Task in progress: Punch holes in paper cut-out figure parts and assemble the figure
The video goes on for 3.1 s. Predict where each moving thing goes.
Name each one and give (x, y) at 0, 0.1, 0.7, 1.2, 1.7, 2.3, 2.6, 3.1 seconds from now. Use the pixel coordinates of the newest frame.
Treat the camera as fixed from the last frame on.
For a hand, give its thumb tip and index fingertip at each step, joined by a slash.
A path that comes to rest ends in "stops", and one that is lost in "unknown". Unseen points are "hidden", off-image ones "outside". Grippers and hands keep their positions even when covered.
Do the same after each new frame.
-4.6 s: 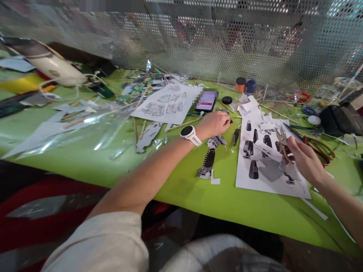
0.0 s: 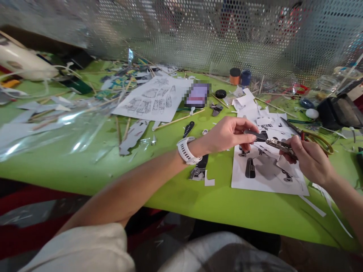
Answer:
long black serrated paper limb cut-out: (230, 135) (230, 135) (230, 135) (231, 134) (232, 134) (220, 126) (205, 126) (205, 125)
wide dark striped paper cut-out: (258, 137) (258, 137) (233, 119) (264, 148) (267, 145) (267, 147) stops
left hand: (257, 141)/(258, 136) (258, 142)/(258, 137) (232, 119)/(233, 117) (264, 148)/(262, 144) (234, 132)/(233, 123) (223, 123)/(223, 119) (209, 121)/(208, 119) unknown
right hand: (287, 136)/(285, 160) (287, 136)/(284, 160) (276, 143)/(283, 156) (265, 154)/(266, 141) (265, 151)/(264, 142) (264, 153)/(263, 144) (264, 153)/(263, 145) (264, 153)/(263, 147)

